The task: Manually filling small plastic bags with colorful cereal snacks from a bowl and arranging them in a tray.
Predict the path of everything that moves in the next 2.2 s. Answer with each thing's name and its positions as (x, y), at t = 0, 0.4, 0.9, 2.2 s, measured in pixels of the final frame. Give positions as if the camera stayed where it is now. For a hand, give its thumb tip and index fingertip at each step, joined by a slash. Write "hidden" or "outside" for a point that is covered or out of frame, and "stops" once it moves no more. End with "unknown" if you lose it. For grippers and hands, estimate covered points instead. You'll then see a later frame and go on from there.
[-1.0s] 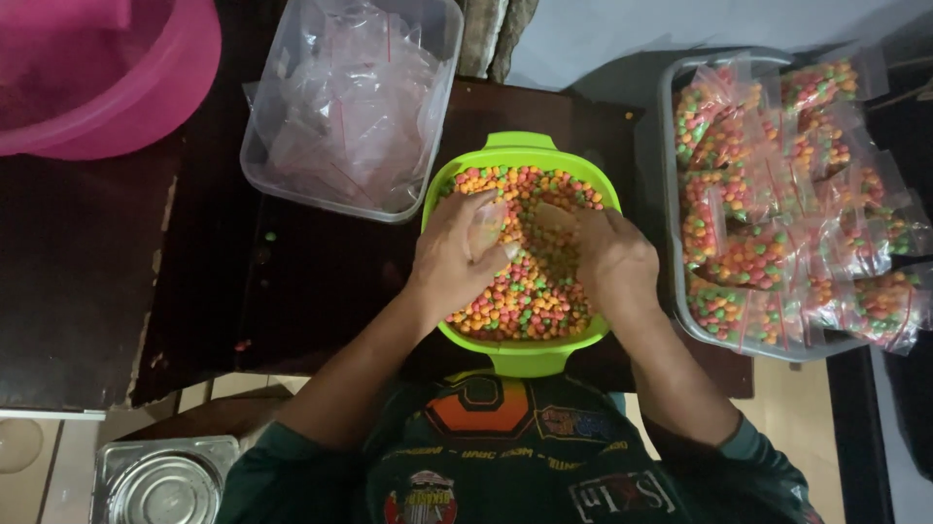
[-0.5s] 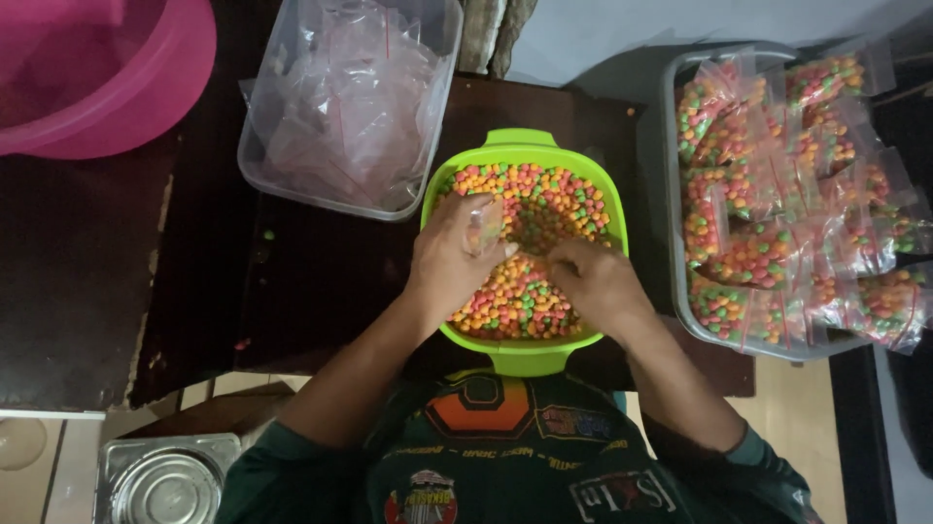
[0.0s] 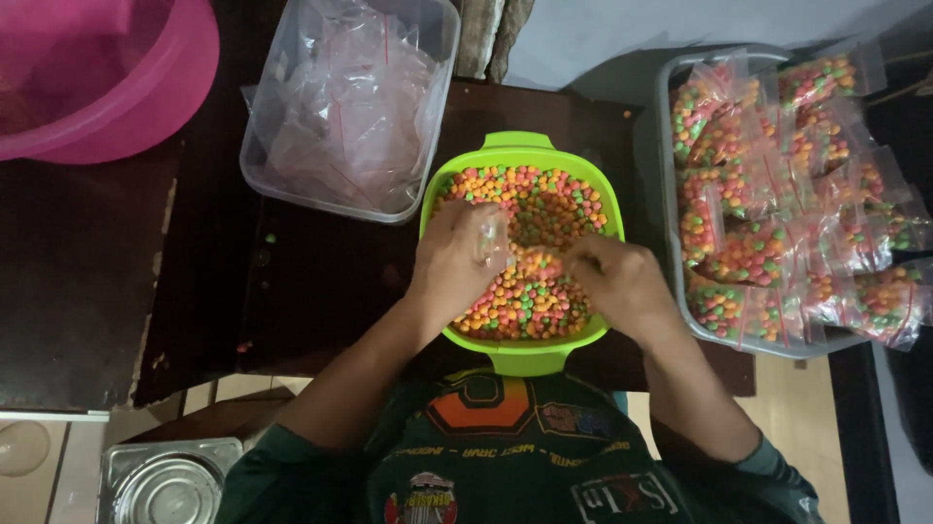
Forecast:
small clear plastic bag: (491, 240) (509, 256) (508, 264) (488, 230)
small scoop: (542, 262) (535, 255) hidden (527, 277)
left hand: (510, 243)/(500, 208) (507, 259)/(510, 232) (532, 277)/(523, 237) (515, 238)/(499, 199)
right hand: (570, 262)/(559, 258) (555, 259)/(553, 249) (545, 243)/(531, 244) (540, 294)/(538, 289)

